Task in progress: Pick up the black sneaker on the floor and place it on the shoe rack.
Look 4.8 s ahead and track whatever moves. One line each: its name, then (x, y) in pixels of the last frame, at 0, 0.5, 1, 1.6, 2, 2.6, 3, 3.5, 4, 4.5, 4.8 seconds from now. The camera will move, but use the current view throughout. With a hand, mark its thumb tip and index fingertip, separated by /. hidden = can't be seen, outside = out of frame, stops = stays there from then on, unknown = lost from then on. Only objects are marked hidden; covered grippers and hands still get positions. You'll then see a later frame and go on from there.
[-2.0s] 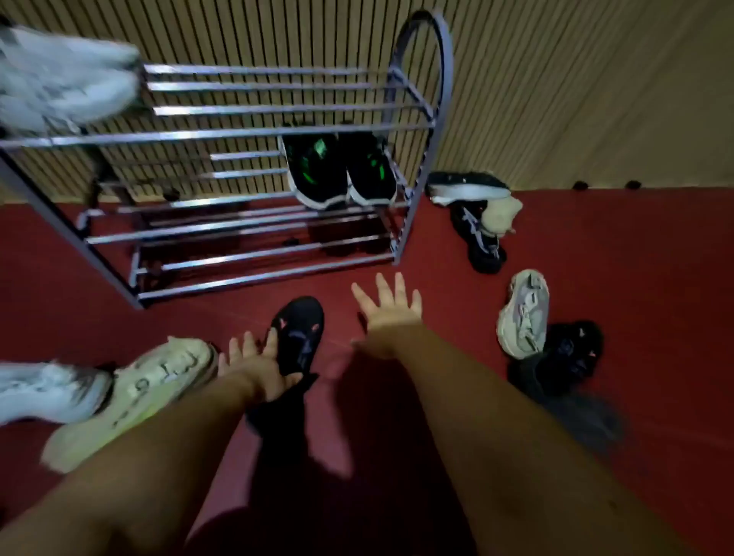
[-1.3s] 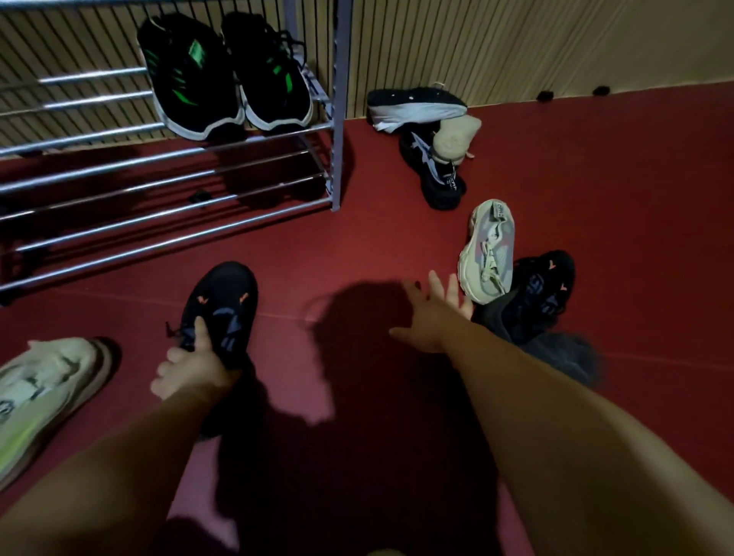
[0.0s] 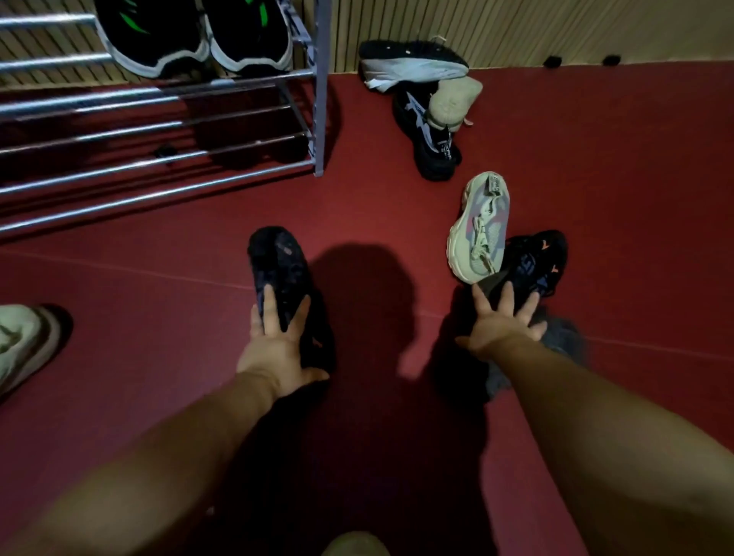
black sneaker with orange toe marks: (287, 298) (300, 294) (265, 294) (265, 294) (265, 294) (275, 301) (293, 311) (292, 306) (215, 249) (65, 63) outside
black sneaker with orange toe marks: (530, 268) (527, 268) (415, 246) (154, 310) (121, 374) (128, 381) (133, 363) (136, 345) outside hidden hidden
left hand: (329, 370)/(306, 291) (329, 326)/(298, 271) (261, 319)/(218, 262) (99, 369)/(24, 319) (106, 361)/(41, 318) (222, 450)/(167, 365) (219, 416)/(165, 352) (224, 393)/(164, 338) (176, 366)/(91, 305) outside outside
right hand: (454, 335)/(476, 279) (459, 297)/(487, 268) (376, 274)/(422, 234) (220, 354)/(224, 277) (254, 348)/(187, 296) (259, 366)/(290, 296) (315, 398)/(300, 346) (298, 374)/(307, 317) (231, 344)/(250, 279) (159, 240)/(151, 145) (133, 112)/outside

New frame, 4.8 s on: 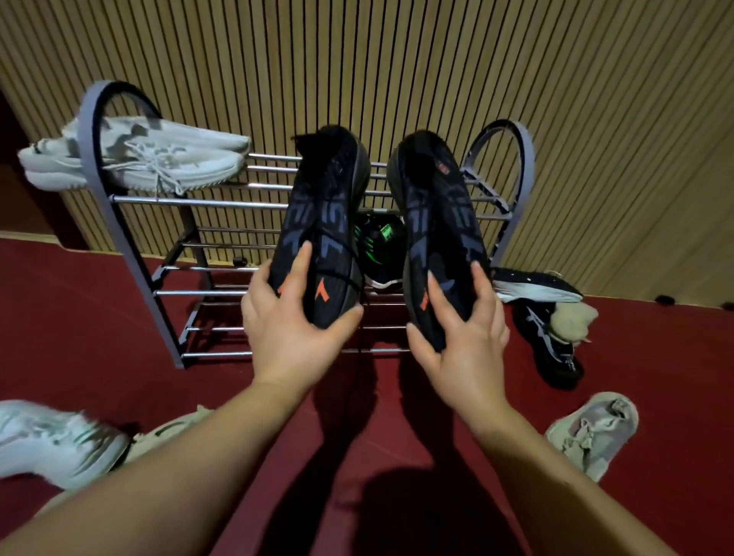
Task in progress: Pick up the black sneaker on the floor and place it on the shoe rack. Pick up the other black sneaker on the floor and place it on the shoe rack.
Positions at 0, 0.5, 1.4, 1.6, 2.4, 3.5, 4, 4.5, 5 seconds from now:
black sneaker with orange toe marks: (438, 232) (458, 152) (473, 178) (471, 179) hidden hidden hidden hidden hidden
black sneaker with orange toe marks: (321, 224) (361, 148) (421, 174) (420, 177) hidden hidden hidden hidden hidden
black sneaker with red heel stripe: hidden hidden hidden hidden outside (400, 543) (343, 495) (400, 475) (327, 510)
left hand: (366, 303)/(308, 236) (410, 154)/(363, 166) (427, 206)/(413, 175) (426, 210)/(415, 181) outside/(378, 492) outside/(282, 500) (262, 539)/(235, 470) outside/(258, 504) outside/(191, 542)
right hand: (407, 326)/(424, 275) (433, 204)/(447, 175) (467, 204)/(476, 188) (461, 208)/(470, 190) outside outside/(400, 471) (331, 484)/(351, 439) (410, 541)/(426, 455) outside/(325, 470)

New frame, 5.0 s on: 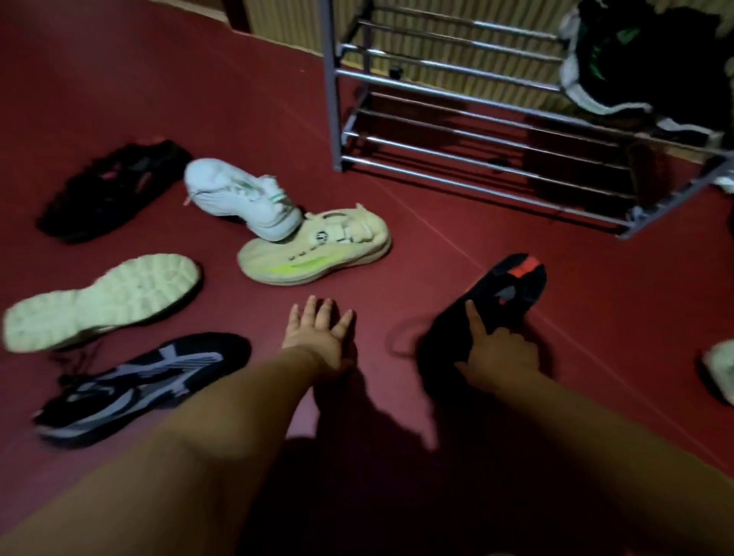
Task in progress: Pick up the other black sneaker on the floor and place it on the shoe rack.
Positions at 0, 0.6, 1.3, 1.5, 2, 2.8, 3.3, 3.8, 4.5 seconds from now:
black sneaker with red heel stripe: (482, 319) (495, 301) (495, 301) (495, 301) (495, 301) (495, 301) (495, 301) (557, 355) (508, 323)
black sneaker with red heel stripe: (112, 189) (112, 189) (112, 189) (112, 189) (135, 190) (210, 149) (459, 251) (501, 308) (455, 301)
left hand: (353, 355)/(350, 305) (234, 289)/(214, 235) (177, 217)/(133, 171) (166, 195)/(114, 152) (159, 213)/(110, 161) (255, 177)/(194, 101) (480, 289)/(464, 201) (582, 345)/(547, 289) (446, 326)/(427, 266)
right hand: (455, 353)/(471, 293) (315, 274)/(293, 219) (221, 239)/(229, 194) (231, 225)/(241, 195) (225, 225)/(243, 196) (313, 189)/(333, 133) (557, 235)/(599, 191) (603, 328)/(643, 312) (506, 307)/(542, 280)

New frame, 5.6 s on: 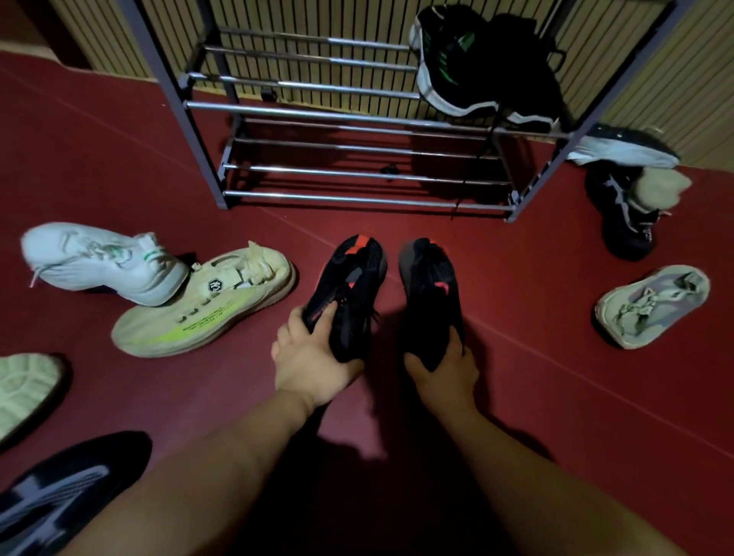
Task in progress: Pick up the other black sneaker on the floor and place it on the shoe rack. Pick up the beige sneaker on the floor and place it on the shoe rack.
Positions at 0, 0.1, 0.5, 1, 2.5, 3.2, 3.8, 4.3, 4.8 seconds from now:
black sneaker with red heel stripe: (429, 300) (423, 288) (369, 293) (373, 290) (386, 135) (357, 59) (350, 59) (356, 73) (356, 73)
black sneaker with red heel stripe: (347, 296) (336, 289) (310, 294) (317, 295) (274, 135) (277, 61) (280, 63) (278, 72) (278, 72)
beige sneaker with lime stripe: (204, 303) (204, 303) (204, 303) (204, 303) (204, 303) (204, 303) (204, 303) (214, 301) (315, 339)
left hand: (367, 358)/(332, 297) (361, 354)/(321, 293) (333, 353)/(291, 295) (341, 359)/(300, 304) (320, 221)/(266, 161) (310, 132)/(273, 57) (306, 120)/(274, 47) (253, 329)/(242, 268) (343, 308)/(321, 298)
right hand: (407, 358)/(451, 327) (417, 337)/(457, 317) (371, 329)/(395, 290) (383, 309)/(388, 275) (351, 215)/(376, 173) (335, 124)/(359, 77) (326, 103)/(344, 79) (316, 283)/(333, 236) (400, 298)/(423, 254)

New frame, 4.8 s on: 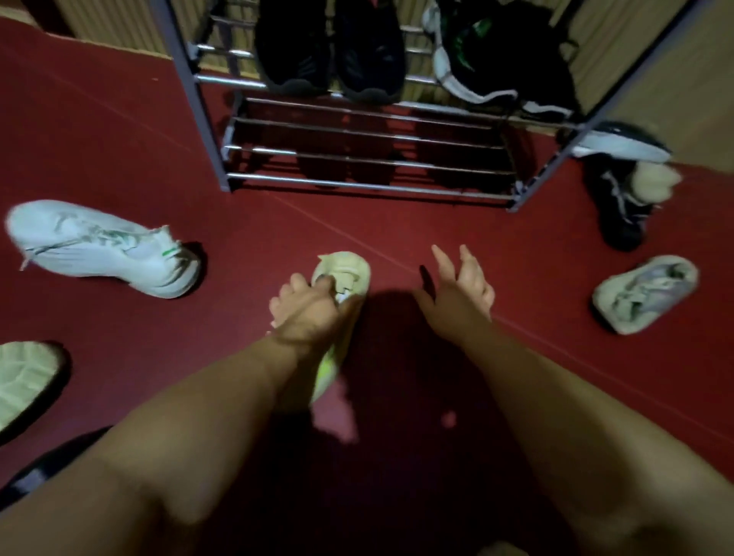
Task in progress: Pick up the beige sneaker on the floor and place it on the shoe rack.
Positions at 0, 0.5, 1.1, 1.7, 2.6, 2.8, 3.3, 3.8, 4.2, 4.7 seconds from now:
beige sneaker with lime stripe: (327, 327) (315, 293) stops
beige sneaker with lime stripe: (654, 181) (654, 181) (654, 181) (654, 181) (659, 201) (672, 214) (693, 224) (691, 217) (705, 262) (710, 254)
left hand: (357, 295)/(332, 285) (424, 310)/(408, 257) (529, 312)/(514, 259) (577, 247)/(558, 219) (578, 246)/(557, 219) (577, 246)/(554, 220) (574, 248)/(549, 223) (575, 248)/(550, 223) (573, 251)/(550, 226) (576, 249)/(556, 220)
right hand: (414, 286)/(436, 242) (482, 299)/(501, 267) (594, 279)/(625, 253) (622, 199)/(651, 187) (652, 205)/(667, 211) (671, 231)/(689, 227) (726, 242)/(715, 250) (663, 253)/(729, 228) (676, 279)/(706, 293) (695, 257)/(733, 253)

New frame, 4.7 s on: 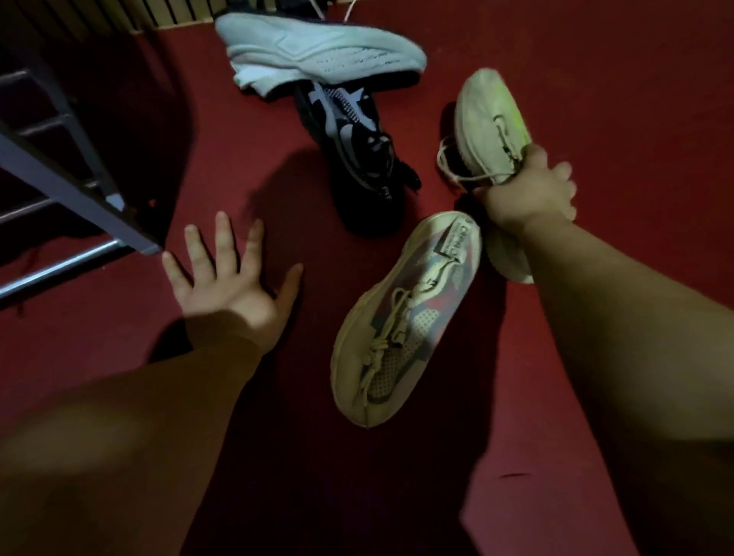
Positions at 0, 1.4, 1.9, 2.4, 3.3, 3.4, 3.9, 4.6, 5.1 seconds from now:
beige sneaker with lime stripe: (500, 166) hidden outside hidden hidden hidden outside outside outside
right hand: (479, 185)/(529, 150) outside outside outside outside outside outside (41, 381)/(60, 290) (3, 299)/(47, 238)

